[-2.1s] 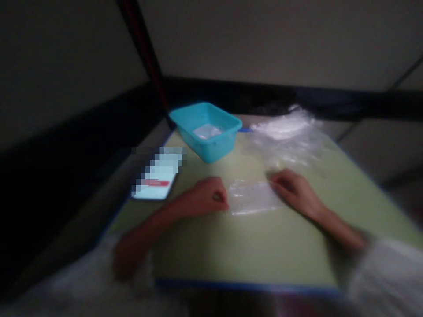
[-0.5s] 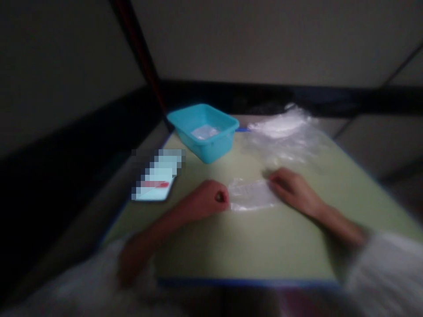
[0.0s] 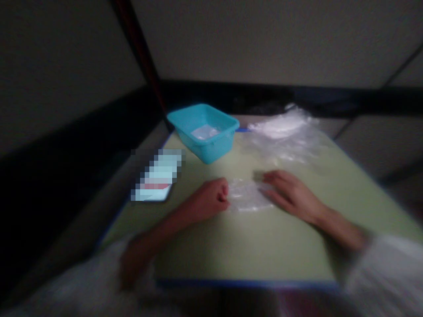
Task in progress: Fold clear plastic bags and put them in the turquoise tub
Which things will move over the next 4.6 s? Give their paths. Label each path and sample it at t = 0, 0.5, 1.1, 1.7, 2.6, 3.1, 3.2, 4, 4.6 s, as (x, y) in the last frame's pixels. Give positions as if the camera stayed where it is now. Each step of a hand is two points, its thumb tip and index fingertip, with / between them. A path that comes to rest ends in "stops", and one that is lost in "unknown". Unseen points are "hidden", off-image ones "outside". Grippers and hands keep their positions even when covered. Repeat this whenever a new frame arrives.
clear plastic bag: (253, 195) (253, 195) (249, 195) (247, 195) (253, 192) (252, 194) (254, 194) (245, 196) (245, 198)
left hand: (226, 205)/(225, 199) (225, 204)/(224, 197) (227, 206)/(225, 198) (220, 196)/(221, 192) (250, 206)/(248, 183) (238, 212)/(236, 177) (238, 216)/(241, 179) (210, 184)/(220, 167) (241, 207)/(235, 181)
right hand: (269, 193)/(262, 188) (269, 187)/(265, 184) (258, 210)/(248, 185) (258, 211)/(252, 180) (261, 200)/(258, 179) (273, 182)/(262, 177) (276, 178)/(267, 180) (271, 207)/(271, 217) (254, 211)/(244, 184)

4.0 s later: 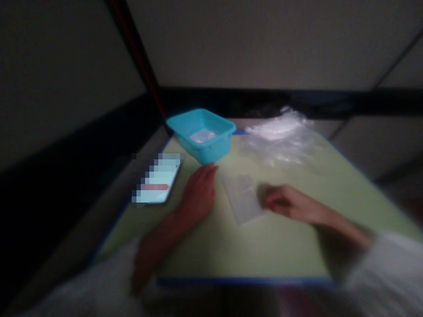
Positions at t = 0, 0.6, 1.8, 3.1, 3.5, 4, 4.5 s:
left hand: (209, 186)/(219, 169) (240, 208)/(233, 182) (243, 219)/(238, 184) (248, 257)/(262, 217) (245, 264)/(262, 221) unknown
right hand: (269, 207)/(269, 216) (252, 212)/(241, 185) (253, 214)/(243, 182) (279, 227)/(263, 228) (281, 226)/(265, 224) (281, 227)/(265, 226) (280, 226)/(262, 224)

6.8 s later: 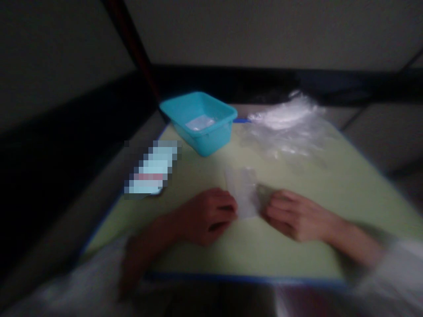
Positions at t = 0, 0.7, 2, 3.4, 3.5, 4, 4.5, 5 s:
clear plastic bag: (243, 193) (248, 196) (247, 184) (252, 187) (252, 186) (253, 192) (253, 192) (255, 187)
left hand: (231, 221)/(236, 225) (236, 238)/(241, 207) (235, 192)/(235, 190) (236, 190)/(231, 162) (236, 190)/(231, 163) (255, 222)/(254, 185) (254, 227)/(252, 187) (251, 225)/(249, 185)
right hand: (269, 218)/(272, 226) (270, 214)/(262, 216) (261, 191)/(263, 175) (267, 183)/(267, 180) (267, 183)/(267, 179) (257, 209)/(248, 178) unknown

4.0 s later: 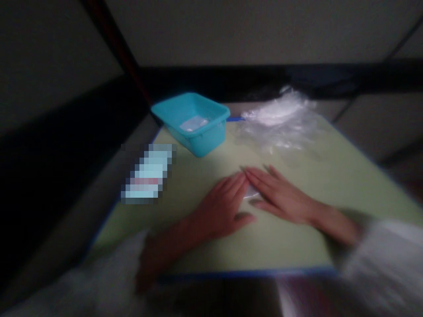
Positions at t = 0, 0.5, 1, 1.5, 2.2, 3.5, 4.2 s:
clear plastic bag: (251, 189) (250, 189) (253, 183) (251, 185) (254, 185) (252, 182) (231, 153)
left hand: (255, 218)/(251, 182) (254, 223)/(249, 184) (251, 221)/(247, 182) (256, 227)/(258, 188) (253, 222)/(251, 182) (244, 183)/(242, 193) (189, 143)/(190, 155)

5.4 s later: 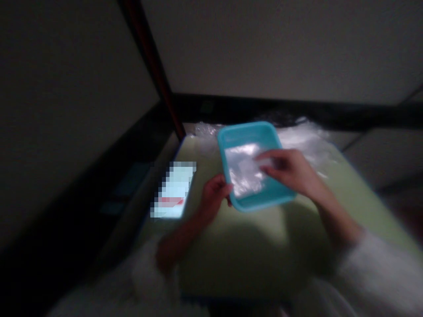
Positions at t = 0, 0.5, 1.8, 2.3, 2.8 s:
clear plastic bag: (252, 169) (253, 168) (248, 180) stops
turquoise plastic tub: (255, 166) (261, 170) (263, 171) (261, 170) (259, 170)
left hand: (234, 185)/(229, 190) (238, 191)/(232, 195) (240, 193)/(234, 197) (239, 192)/(232, 195) (238, 190)/(231, 194)
right hand: (264, 168)/(255, 163) (262, 173)/(250, 154) (251, 182)/(251, 185) (254, 193)/(240, 182) (261, 190)/(245, 183)

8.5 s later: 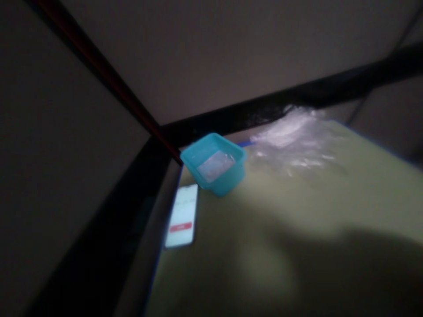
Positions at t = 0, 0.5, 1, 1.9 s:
turquoise plastic tub: (214, 164) (214, 164) (219, 160) (178, 143)

